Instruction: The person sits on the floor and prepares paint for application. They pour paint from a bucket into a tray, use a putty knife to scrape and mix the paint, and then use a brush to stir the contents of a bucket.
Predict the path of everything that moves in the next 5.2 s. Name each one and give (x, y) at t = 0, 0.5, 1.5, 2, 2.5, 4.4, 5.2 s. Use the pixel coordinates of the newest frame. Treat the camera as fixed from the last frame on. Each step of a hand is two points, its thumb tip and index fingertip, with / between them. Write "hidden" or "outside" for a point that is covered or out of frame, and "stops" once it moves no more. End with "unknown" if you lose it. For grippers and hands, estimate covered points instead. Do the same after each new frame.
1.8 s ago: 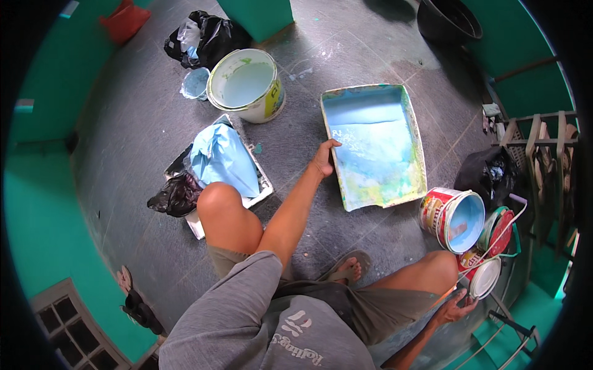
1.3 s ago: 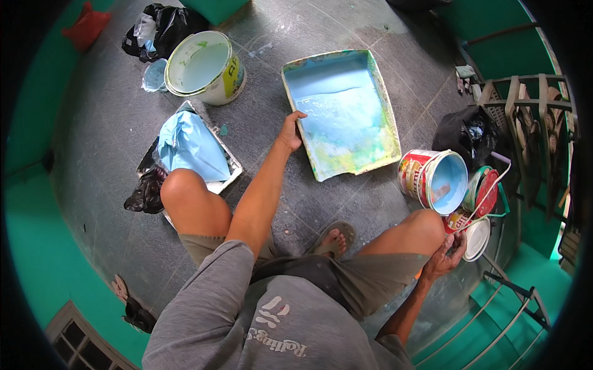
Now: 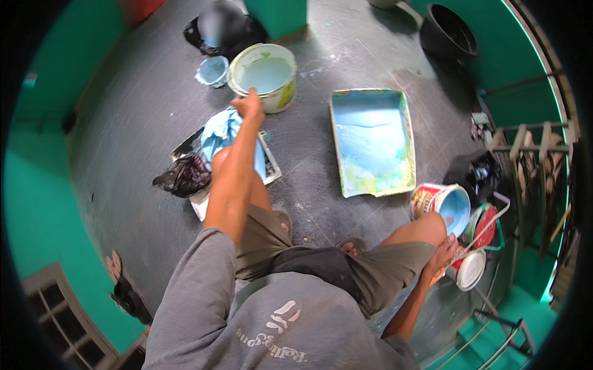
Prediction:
white bucket with yellow-green label: (264, 77) (259, 80) (269, 94) (265, 92) (269, 94) stops
paintbrush with red-tipped wooden handle: (447, 222) (447, 222) (447, 222) (447, 222) (439, 219) (478, 224) (479, 235)
left hand: (254, 89)/(242, 97) (239, 94)/(234, 86) (244, 103)/(239, 99) (241, 102)/(237, 100) (245, 105)/(239, 101) (244, 104)/(238, 99) (249, 104)/(242, 99)
right hand: (452, 236)/(453, 233) (443, 228)/(444, 226) (451, 247)/(451, 247) (448, 225)/(448, 220) (435, 219)/(438, 219) (483, 230)/(486, 226) (487, 239)/(491, 240)

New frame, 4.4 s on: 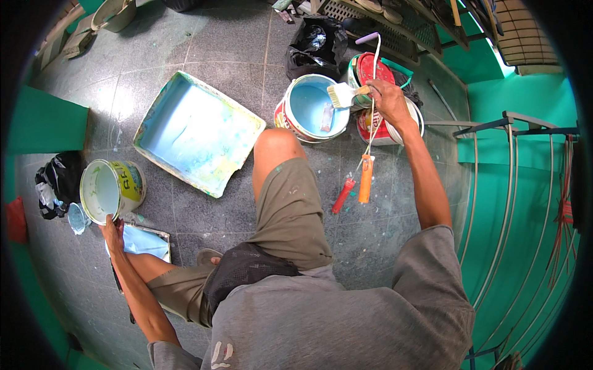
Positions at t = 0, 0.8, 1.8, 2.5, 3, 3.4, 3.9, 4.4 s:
paintbrush with red-tipped wooden handle: (352, 92) (366, 99) (348, 104) (359, 101) (364, 99) (356, 101) (357, 113) (380, 108)
right hand: (372, 89)/(370, 82) (385, 91)/(392, 89) (357, 101)/(359, 96) (375, 95)/(384, 96) (381, 92)/(391, 91) (384, 98)/(389, 102) (382, 112)/(386, 117) (402, 115)/(405, 119)

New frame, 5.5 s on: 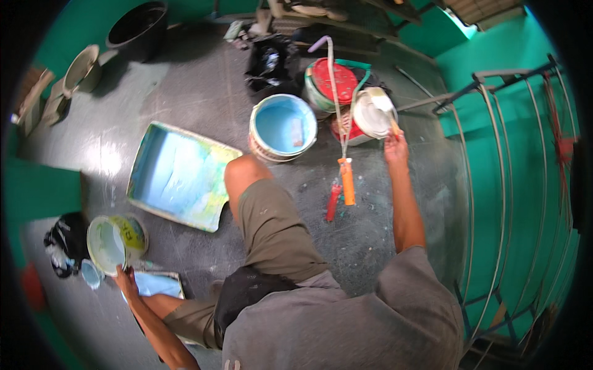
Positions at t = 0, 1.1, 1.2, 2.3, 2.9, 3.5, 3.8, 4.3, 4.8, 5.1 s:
white bucket with yellow-green label: (117, 242) (116, 236) (115, 238) (120, 243) (120, 238) (118, 231) (119, 229) (118, 223) stops
paintbrush with red-tipped wooden handle: (387, 113) (380, 131) stops
left hand: (119, 262)/(116, 261) (121, 259)/(117, 257) (121, 261)/(116, 259) (126, 265)/(124, 260) (122, 260)/(120, 256) (116, 252)/(115, 251) (113, 248)/(112, 247) (111, 240)/(110, 240) (110, 238)/(109, 237) (111, 236)/(111, 235)
right hand: (401, 134)/(396, 131) (311, 148)/(317, 149) (293, 146)/(298, 145) (252, 151)/(257, 145) (258, 150)/(260, 143) (259, 151)/(262, 145) (259, 152)/(263, 145) (258, 151)/(262, 146) (236, 161)/(239, 154) (152, 210)/(159, 203)

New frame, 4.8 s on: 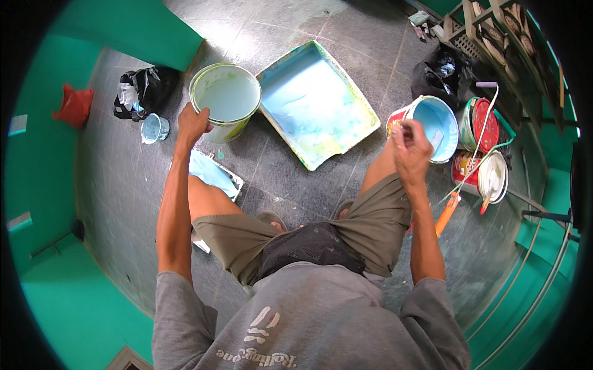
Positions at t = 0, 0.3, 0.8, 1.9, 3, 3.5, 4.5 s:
white bucket with yellow-green label: (225, 100) (226, 98) (221, 102) (230, 101) (213, 117) stops
left hand: (204, 109)/(202, 108) (206, 108)/(205, 107) (203, 113)/(201, 112) (209, 104)/(208, 104) (165, 130)/(154, 131) (273, 145)/(277, 157) (269, 133)/(286, 129)
right hand: (392, 126)/(396, 123) (268, 112)/(276, 110) (247, 108)/(251, 101) (256, 104)/(253, 100) (455, 128)/(458, 127) (439, 148)/(441, 150) (445, 158)/(451, 162)

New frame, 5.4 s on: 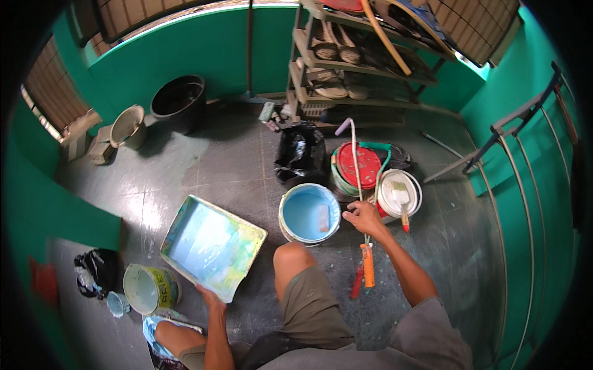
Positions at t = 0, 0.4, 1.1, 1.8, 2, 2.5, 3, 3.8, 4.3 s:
wooden stir stick with green painted end: hidden hidden hidden hidden hidden hidden (337, 159) (341, 149) (340, 142)
left hand: (197, 283)/(208, 274) (191, 280)/(204, 273) (184, 266)/(195, 261) unknown
right hand: (346, 215)/(351, 208) (337, 227)/(341, 222) (372, 263)/(382, 252) (406, 242)/(397, 243) (417, 229)/(405, 231) (369, 202)/(377, 193) (340, 162)/(341, 157) (341, 146)/(344, 137) (340, 129)/(343, 117)

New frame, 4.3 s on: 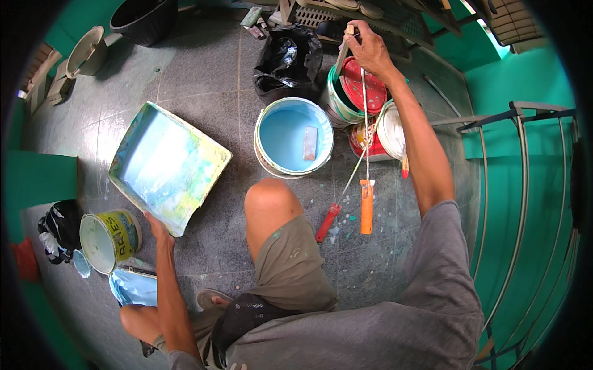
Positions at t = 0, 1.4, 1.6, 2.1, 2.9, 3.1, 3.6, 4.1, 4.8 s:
wooden stir stick with green painted end: (343, 52) (393, 87) (389, 91) (395, 111) (383, 123) (369, 128) (343, 129) (338, 128) (351, 122)
left hand: (145, 211)/(157, 206) (148, 210)/(160, 204) (148, 211)/(161, 203) (149, 211)/(163, 202) (152, 212)/(166, 201) (154, 210)/(167, 202) (161, 217)/(172, 237) (181, 196)/(181, 199) (184, 210)/(181, 228)
right hand: (346, 36)/(352, 24) (442, 95)/(442, 90) (433, 106)/(435, 103) (436, 135)/(433, 132) (429, 147)/(426, 142) (420, 147)/(417, 141) (394, 134)/(395, 127) (398, 138)/(398, 128) (413, 125)/(404, 120)

